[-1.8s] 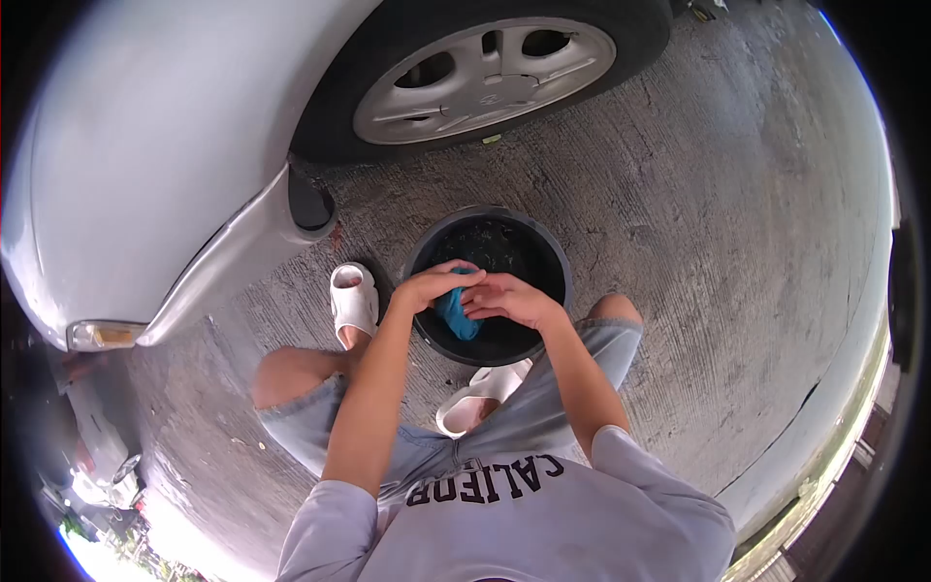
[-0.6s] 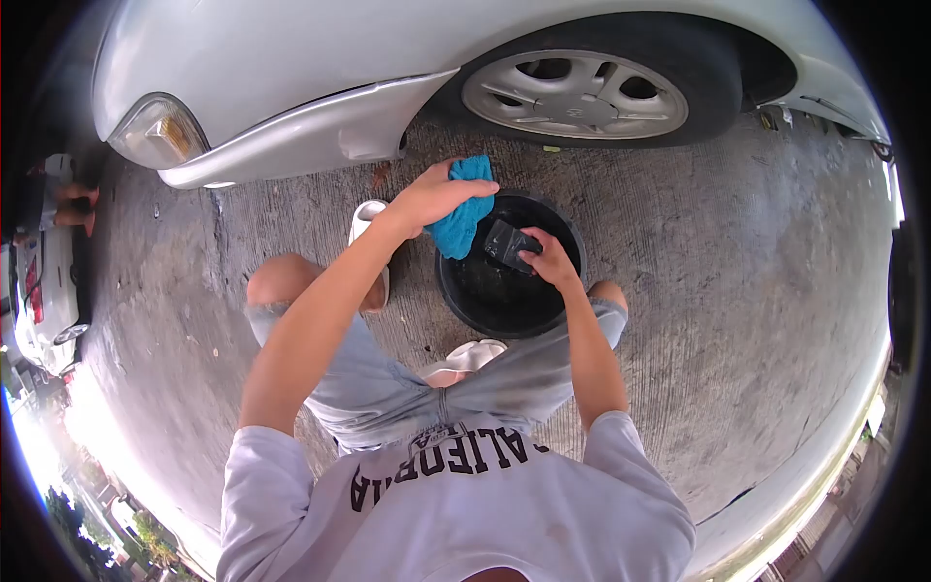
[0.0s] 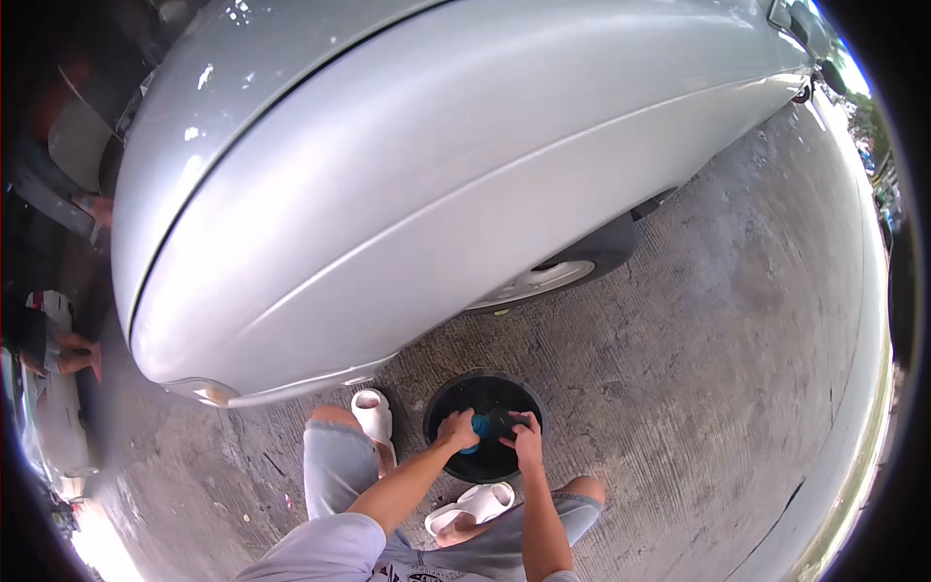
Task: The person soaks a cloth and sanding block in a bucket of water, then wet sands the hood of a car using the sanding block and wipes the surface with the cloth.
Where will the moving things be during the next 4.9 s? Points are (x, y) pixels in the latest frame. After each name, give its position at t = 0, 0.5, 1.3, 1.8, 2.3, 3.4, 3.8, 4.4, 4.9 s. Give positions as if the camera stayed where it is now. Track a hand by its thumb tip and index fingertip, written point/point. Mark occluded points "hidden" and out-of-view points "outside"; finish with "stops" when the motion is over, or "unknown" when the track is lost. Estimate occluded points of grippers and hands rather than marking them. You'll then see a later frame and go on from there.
blue cloth: (476, 429) (754, 177) (171, 54) (173, 64) (174, 75) (173, 70) (170, 64) (157, 82) (160, 84)
black sanding block: (511, 426) (736, 255) (244, 55) (365, 7) outside outside (238, 102) (228, 59) (207, 117)
left hand: (477, 441)/(473, 418) (760, 191)/(714, 100) (176, 40)/(172, 52) (175, 48)/(174, 63) (173, 59)/(174, 78) (170, 51)/(174, 71) (172, 45)/(172, 63) (160, 81)/(163, 66) (161, 83)/(164, 68)
right hand: (513, 427)/(512, 413) (746, 248)/(729, 229) (236, 80)/(268, 10) (357, 22)/outside outside outside (203, 136)/(244, 72) (210, 84)/(253, 22) (203, 120)/(241, 67)

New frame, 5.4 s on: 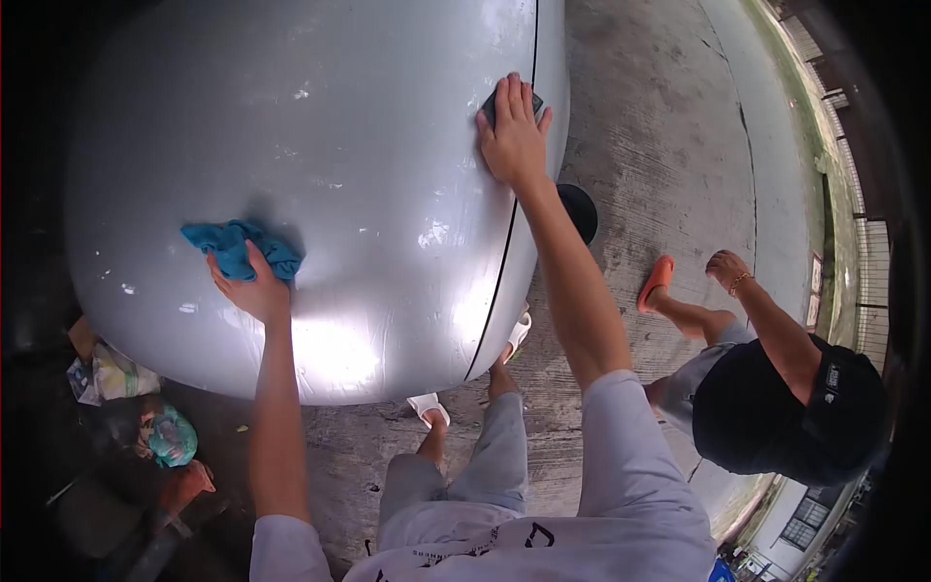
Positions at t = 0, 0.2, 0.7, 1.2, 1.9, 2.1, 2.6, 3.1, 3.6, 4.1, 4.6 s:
black sanding block: (511, 109) (472, 228) (441, 146) (418, 145) (422, 332) (432, 166) (420, 247) (467, 267) (464, 320) (403, 358) (405, 377)
right hand: (480, 116)/(506, 80) (440, 247)/(465, 200) (413, 169)/(427, 120) (386, 172)/(403, 123) (399, 356)/(399, 313) (399, 197)/(419, 151) (383, 270)/(413, 222) (433, 281)/(463, 241) (432, 331)/(461, 295) (391, 379)/(383, 341) (391, 396)/(386, 362)

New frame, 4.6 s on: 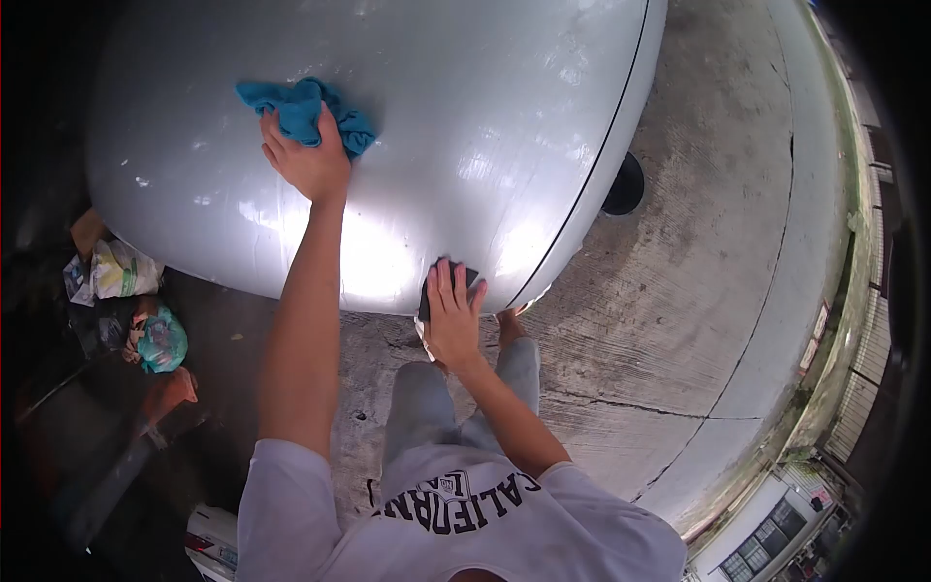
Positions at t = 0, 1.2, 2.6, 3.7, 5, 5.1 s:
blue cloth: (307, 113) (277, 88) (265, 97) (267, 99) stops
black sanding block: (448, 291) (509, 269) (364, 303) (395, 306) (368, 264) (441, 151)
left hand: (326, 104)/(273, 106) (293, 87)/(271, 69) (269, 97)/(256, 78) (280, 98)/(265, 75) (285, 108)/(256, 81) (281, 110)/(252, 84)
right hand: (426, 310)/(432, 270) (481, 258)/(524, 243) (365, 282)/(416, 293) (374, 287)/(422, 289) (334, 275)/(358, 238) (404, 159)/(445, 124)

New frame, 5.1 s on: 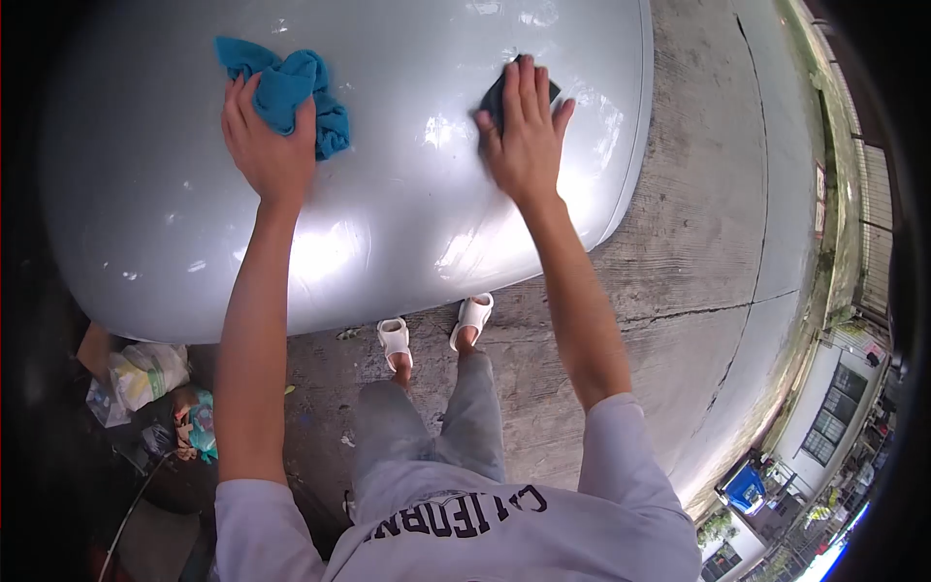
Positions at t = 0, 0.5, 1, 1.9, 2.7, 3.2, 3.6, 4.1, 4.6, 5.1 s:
blue cloth: (288, 92) (287, 91) (290, 89) (297, 94) (303, 88) (304, 92) (303, 90) (311, 93) (348, 101) (372, 190)
black sanding block: (519, 95) (534, 21) (586, 32) (557, 225) (550, 263) (563, 234) (577, 238) (474, 283) (348, 293) (349, 266)
left hand: (309, 94)/(260, 73) (303, 94)/(254, 76) (303, 93)/(253, 75) (321, 92)/(264, 63) (311, 75)/(257, 59) (316, 80)/(258, 61) (319, 85)/(268, 62) (317, 80)/(271, 61) (353, 100)/(356, 56) (370, 185)/(377, 164)
right hand: (478, 113)/(515, 66) (479, 79)/(500, 32) (520, 49)/(555, 18) (530, 216)/(570, 216) (531, 250)/(568, 252) (534, 213)/(582, 220) (555, 221)/(594, 229) (441, 269)/(496, 269) (336, 297)/(363, 253) (320, 272)/(356, 234)

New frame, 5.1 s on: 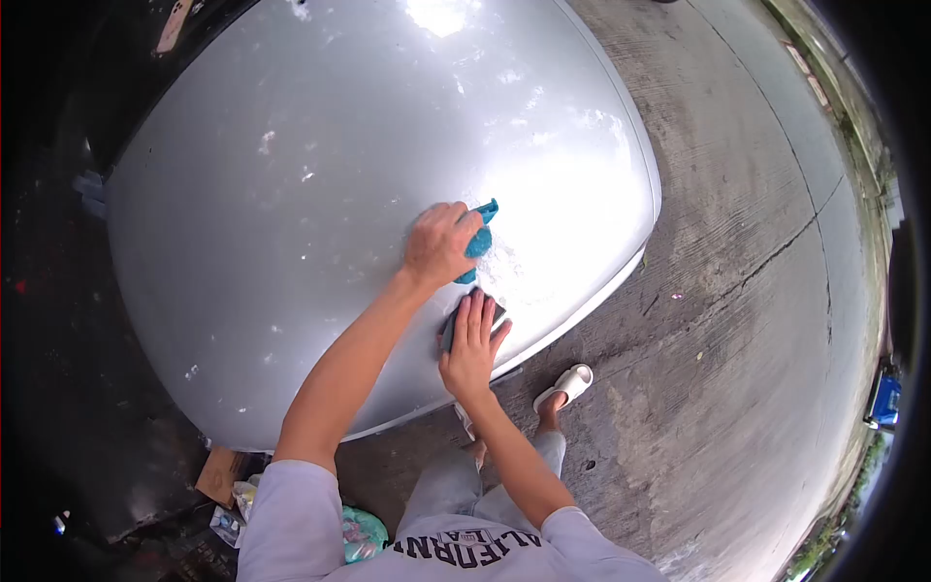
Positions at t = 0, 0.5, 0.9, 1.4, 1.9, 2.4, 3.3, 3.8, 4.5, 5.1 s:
blue cloth: (473, 240) (254, 189) stops
black sanding block: (471, 320) (464, 303) (500, 269) (481, 227) (456, 167) (460, 103) (456, 105) (533, 170) (542, 295) (575, 299)
left hand: (467, 244)/(467, 224) (370, 209)/(341, 173) (365, 205)/(338, 172) (353, 203)/(332, 173) (354, 205)/(331, 178) (352, 206)/(331, 181) (351, 204)/(331, 178) (355, 206)/(334, 180) (369, 210)/(350, 177) (556, 169)/(568, 133)
right hand: (448, 334)/(469, 291) (449, 331)/(445, 284) (477, 301)/(487, 251) (466, 261)/(462, 212) (442, 202)/(438, 151) (442, 127)/(445, 84) (438, 131)/(440, 87) (513, 184)/(531, 144) (505, 297)/(548, 276) (548, 298)/(586, 278)

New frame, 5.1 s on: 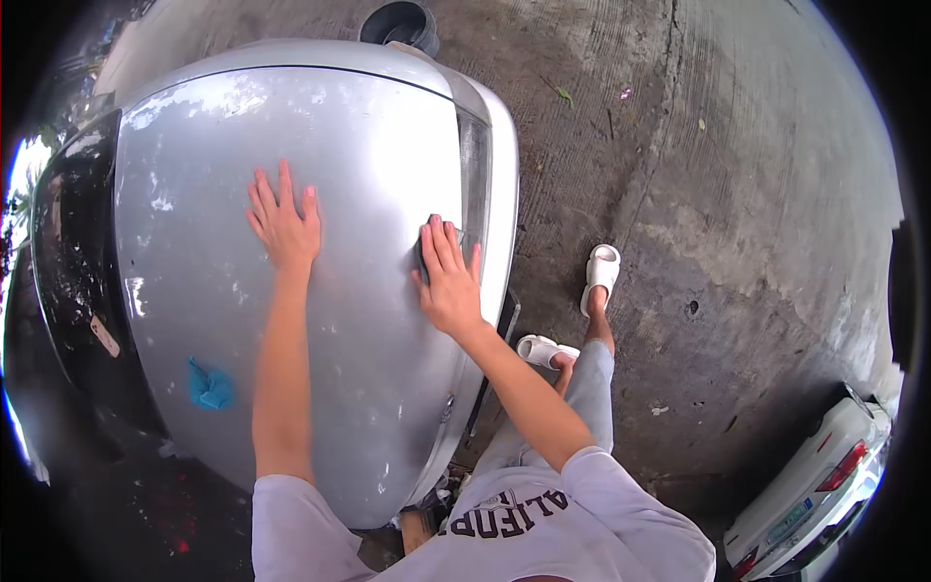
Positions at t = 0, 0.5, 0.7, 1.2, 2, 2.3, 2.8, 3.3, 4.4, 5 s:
black sanding block: (439, 250) (446, 131) (438, 280) (421, 314) (377, 243) (402, 123) (447, 153) (442, 226) (332, 137) (204, 142)
right hand: (417, 274)/(427, 226) (415, 148)/(441, 107) (409, 303)/(427, 254) (403, 336)/(402, 286) (362, 277)/(361, 225) (384, 145)/(393, 101) (419, 171)/(445, 131) (416, 252)/(434, 201) (333, 174)/(309, 135) (220, 170)/(196, 154)

